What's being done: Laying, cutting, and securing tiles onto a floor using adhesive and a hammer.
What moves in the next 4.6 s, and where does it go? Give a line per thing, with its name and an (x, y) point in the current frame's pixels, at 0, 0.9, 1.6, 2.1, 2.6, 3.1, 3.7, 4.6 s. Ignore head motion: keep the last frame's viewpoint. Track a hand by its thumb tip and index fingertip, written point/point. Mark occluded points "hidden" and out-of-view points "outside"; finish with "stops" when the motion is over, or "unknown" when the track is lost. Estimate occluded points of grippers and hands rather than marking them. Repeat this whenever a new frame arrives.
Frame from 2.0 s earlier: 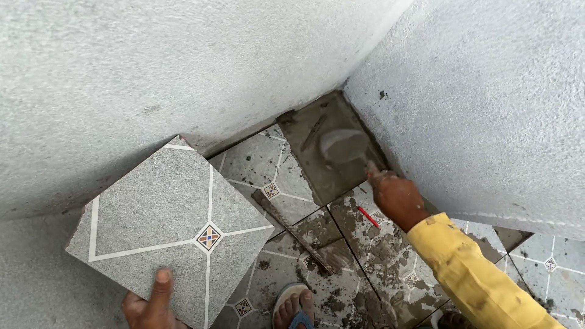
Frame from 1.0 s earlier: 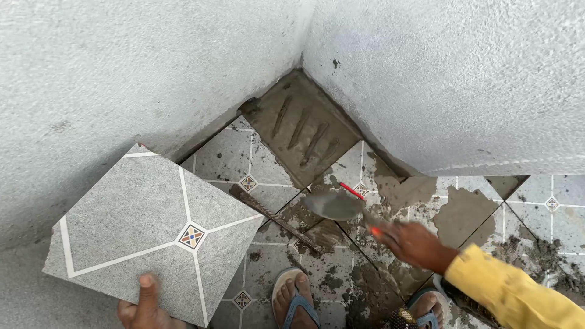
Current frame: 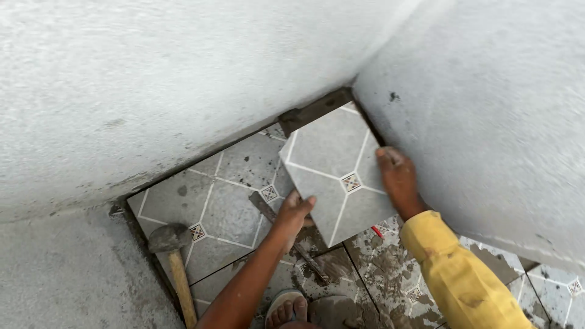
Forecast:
grey patterned floor tile: (336, 172) (343, 168) (338, 139) stops
left hand: (316, 196)/(315, 193) (297, 149)/(298, 156) (286, 125)/(287, 127) (287, 129)/(286, 121) (288, 131)/(288, 123) (289, 127)/(285, 118) (293, 128)/(293, 120) (286, 130)/(293, 113)
right hand: (379, 152)/(375, 155) (381, 150)/(377, 156) (371, 179)/(369, 179) (369, 184)/(368, 184) (373, 182)/(372, 181) (373, 180)/(371, 182) (360, 171)/(363, 168) (360, 190)/(361, 153)

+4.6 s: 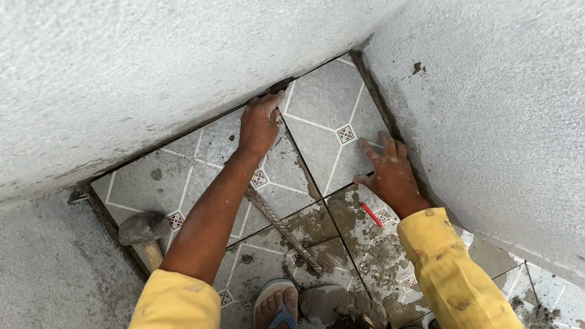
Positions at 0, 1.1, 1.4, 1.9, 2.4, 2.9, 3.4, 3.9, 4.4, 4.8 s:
rubber mallet with wooden handle: (152, 253) (152, 253) (152, 253) (152, 253) (152, 253) (152, 253) (152, 253) (152, 253) (152, 253) (145, 264)
left hand: (274, 112)/(283, 91) (261, 111)/(277, 94) (263, 109)/(278, 95) (260, 113)/(278, 97) (270, 107)/(275, 100) (266, 108)/(275, 102) (266, 108)/(274, 99) (259, 115)/(273, 102) (131, 206)/(128, 194) (162, 262)/(145, 256)
right hand: (356, 182)/(360, 141) (356, 179)/(359, 136) (359, 173)/(361, 133) (363, 168)/(362, 135) (366, 166)/(368, 135) (385, 177)/(387, 158) (339, 203)/(363, 171) (330, 216)/(338, 191) outside (308, 321)/(310, 299)

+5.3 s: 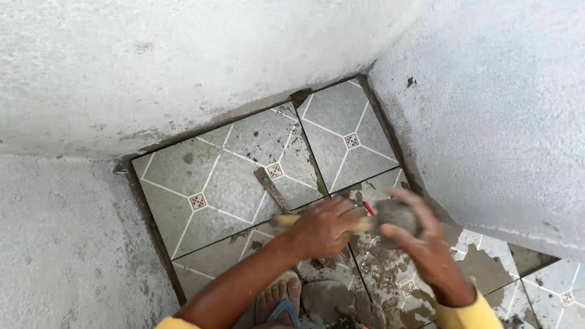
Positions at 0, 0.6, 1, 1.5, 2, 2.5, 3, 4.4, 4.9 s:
rubber mallet with wooden handle: (356, 224) (387, 114) (364, 107) (374, 98) (397, 115) (402, 122) (386, 147) (300, 224) (296, 222)
left hand: (342, 231)/(354, 213) (325, 171)/(313, 138) (326, 169)/(317, 136) (326, 171)/(318, 137) (327, 168)/(318, 135) (328, 169)/(318, 135) (328, 174)/(317, 135) (318, 160)/(307, 119) (318, 159)/(308, 120)
right hand: (385, 228)/(387, 194) (391, 117)/(411, 89) (369, 109)/(382, 86) (380, 102)/(391, 78) (402, 108)/(418, 93) (407, 113)/(416, 92) (374, 168)/(393, 131) (252, 278)/(251, 246) (251, 270)/(247, 244)

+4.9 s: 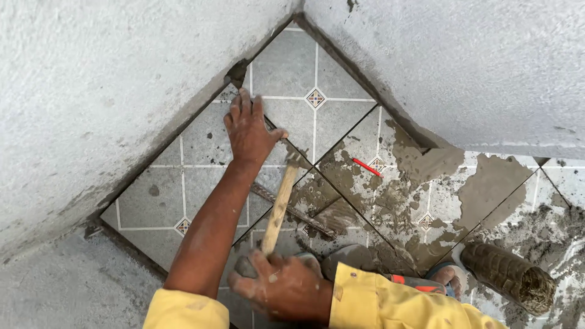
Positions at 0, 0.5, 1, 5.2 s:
rubber mallet with wooden handle: (272, 232) (262, 240) (267, 223) (317, 247)
left hand: (285, 134)/(256, 96) (286, 136)/(256, 97) (273, 125)/(255, 97) (263, 101)/(243, 82)
right hand: (253, 286)/(236, 266) (258, 301)/(234, 288) (250, 294)/(229, 261) (338, 295)/(321, 290)

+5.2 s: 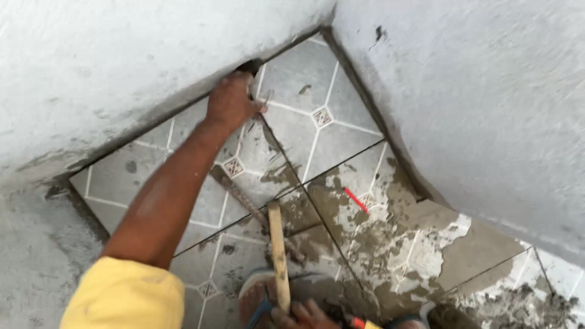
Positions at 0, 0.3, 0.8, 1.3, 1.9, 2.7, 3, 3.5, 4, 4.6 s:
rubber mallet with wooden handle: (281, 270) (284, 263) (256, 241) (231, 217) (315, 166) (336, 137) (349, 126) (370, 142) (337, 141) (346, 142)
left hand: (264, 103)/(248, 77) (265, 117)/(249, 77) (268, 117)/(250, 75) (268, 119)/(250, 80) (266, 116)/(251, 72) (269, 118)/(254, 77) (267, 118)/(253, 76) (268, 118)/(252, 76) (267, 118)/(251, 77) (301, 213)/(300, 170)
right hand: (288, 327)/(271, 318) (295, 327)/(280, 310) (239, 311)/(214, 294) (201, 281)/(183, 247) (354, 180)/(381, 92) (343, 167)/(349, 149) (351, 159)/(365, 135) (365, 170)/(375, 149) (344, 164)/(351, 143) (348, 167)/(358, 144)

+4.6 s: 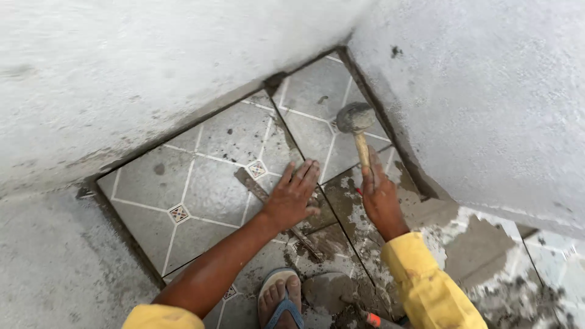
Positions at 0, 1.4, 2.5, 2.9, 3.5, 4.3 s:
rubber mallet with wooden handle: (361, 144) (344, 86) (366, 128) (376, 143) (339, 132) (306, 100)
left hand: (319, 211)/(317, 172) (295, 144)/(282, 111) (317, 185)/(308, 146) (332, 221)/(325, 186) (293, 156)/(284, 121) (288, 132)/(277, 106)
right hand: (365, 166)/(370, 146) (348, 105)/(352, 89) (374, 155)/(376, 130) (381, 171)/(384, 146) (347, 154)/(351, 141) (309, 128)/(311, 106)

